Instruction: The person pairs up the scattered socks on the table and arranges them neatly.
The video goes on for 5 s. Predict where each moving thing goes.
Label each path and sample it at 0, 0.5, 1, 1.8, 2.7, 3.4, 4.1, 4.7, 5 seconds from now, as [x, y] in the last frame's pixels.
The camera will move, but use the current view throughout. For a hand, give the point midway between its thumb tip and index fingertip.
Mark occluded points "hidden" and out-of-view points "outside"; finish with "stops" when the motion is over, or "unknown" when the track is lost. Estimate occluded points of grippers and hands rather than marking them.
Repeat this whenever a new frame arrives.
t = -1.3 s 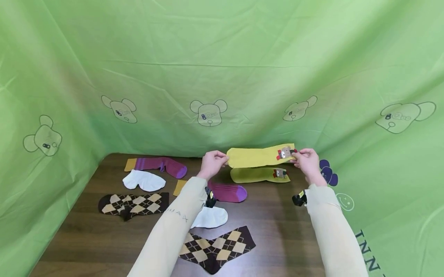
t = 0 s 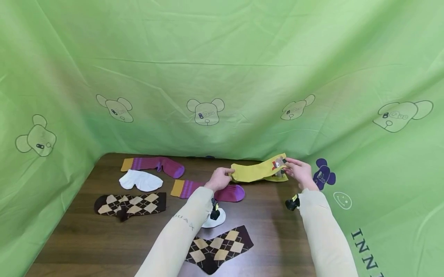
left hand: [237, 176] [236, 180] [239, 182] [238, 186] [239, 177] [224, 166] [215, 163] [210, 168] [205, 172]
right hand: [292, 162] [292, 164] [290, 168] [284, 178] [283, 174] [279, 163] [271, 159] [265, 161] [261, 164]

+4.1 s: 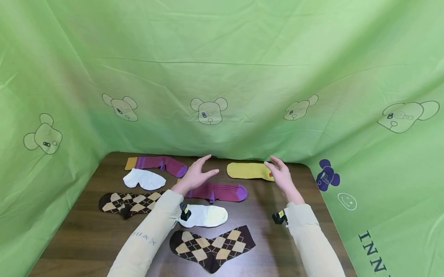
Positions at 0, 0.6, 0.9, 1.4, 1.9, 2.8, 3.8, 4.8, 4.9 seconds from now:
left hand: [218, 163] [212, 167] [208, 171] [199, 179] [190, 184] [187, 188] stops
right hand: [274, 159] [268, 161] [263, 164] [259, 173] [255, 180] [246, 193] [248, 192] [260, 185] [261, 184]

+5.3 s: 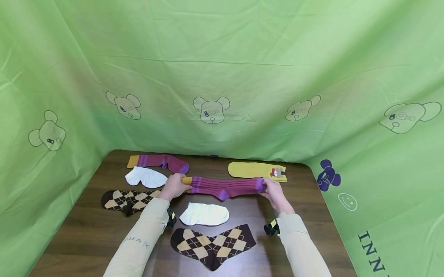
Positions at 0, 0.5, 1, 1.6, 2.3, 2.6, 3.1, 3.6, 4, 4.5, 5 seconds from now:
purple sock with orange cuff: [222, 188] [230, 186] [237, 184] [247, 184] [256, 189] stops
left hand: [192, 186] [197, 184] [204, 182] [214, 179] [222, 185] [226, 184] [228, 184] [227, 183] [228, 186] [230, 186] [226, 179]
right hand: [266, 184] [274, 182] [282, 179] [291, 177] [299, 179] [299, 179] [301, 186] [298, 192] [300, 192] [299, 190] [299, 183]

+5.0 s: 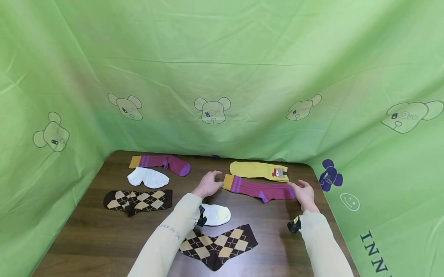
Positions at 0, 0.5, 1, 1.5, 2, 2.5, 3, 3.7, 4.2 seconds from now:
left hand: [227, 179] [220, 173] [211, 170] [203, 169] [193, 172] [182, 175] [171, 171] [158, 169] [160, 171]
right hand: [301, 183] [296, 175] [281, 168] [260, 164] [241, 165] [230, 170] [216, 172] [193, 176] [189, 183]

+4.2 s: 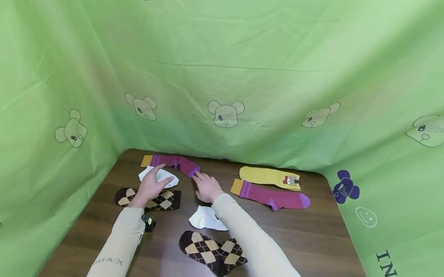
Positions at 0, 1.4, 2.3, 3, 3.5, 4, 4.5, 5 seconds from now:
purple sock with orange cuff: [172, 162] [190, 176] [193, 182] [195, 188] [196, 189] [193, 190] [193, 191] [194, 187]
left hand: [170, 171] [183, 170] [191, 180] [184, 179] [185, 182] [186, 173] stops
right hand: [198, 185] [218, 190] [220, 188] [219, 190] [219, 191] [221, 193] [220, 195] [221, 191]

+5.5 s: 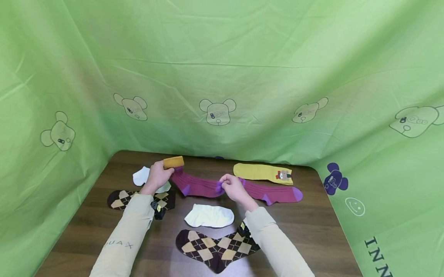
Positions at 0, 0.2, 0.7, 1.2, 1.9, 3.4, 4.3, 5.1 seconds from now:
purple sock with orange cuff: [191, 185] [194, 184] [208, 180] [219, 179] [235, 178] [268, 182] [267, 191] [265, 191]
left hand: [174, 170] [173, 170] [183, 173] [188, 174] [201, 173] [233, 177] [234, 184] [235, 190]
right hand: [226, 186] [232, 185] [253, 179] [263, 176] [281, 171] [313, 169] [307, 179] [307, 191]

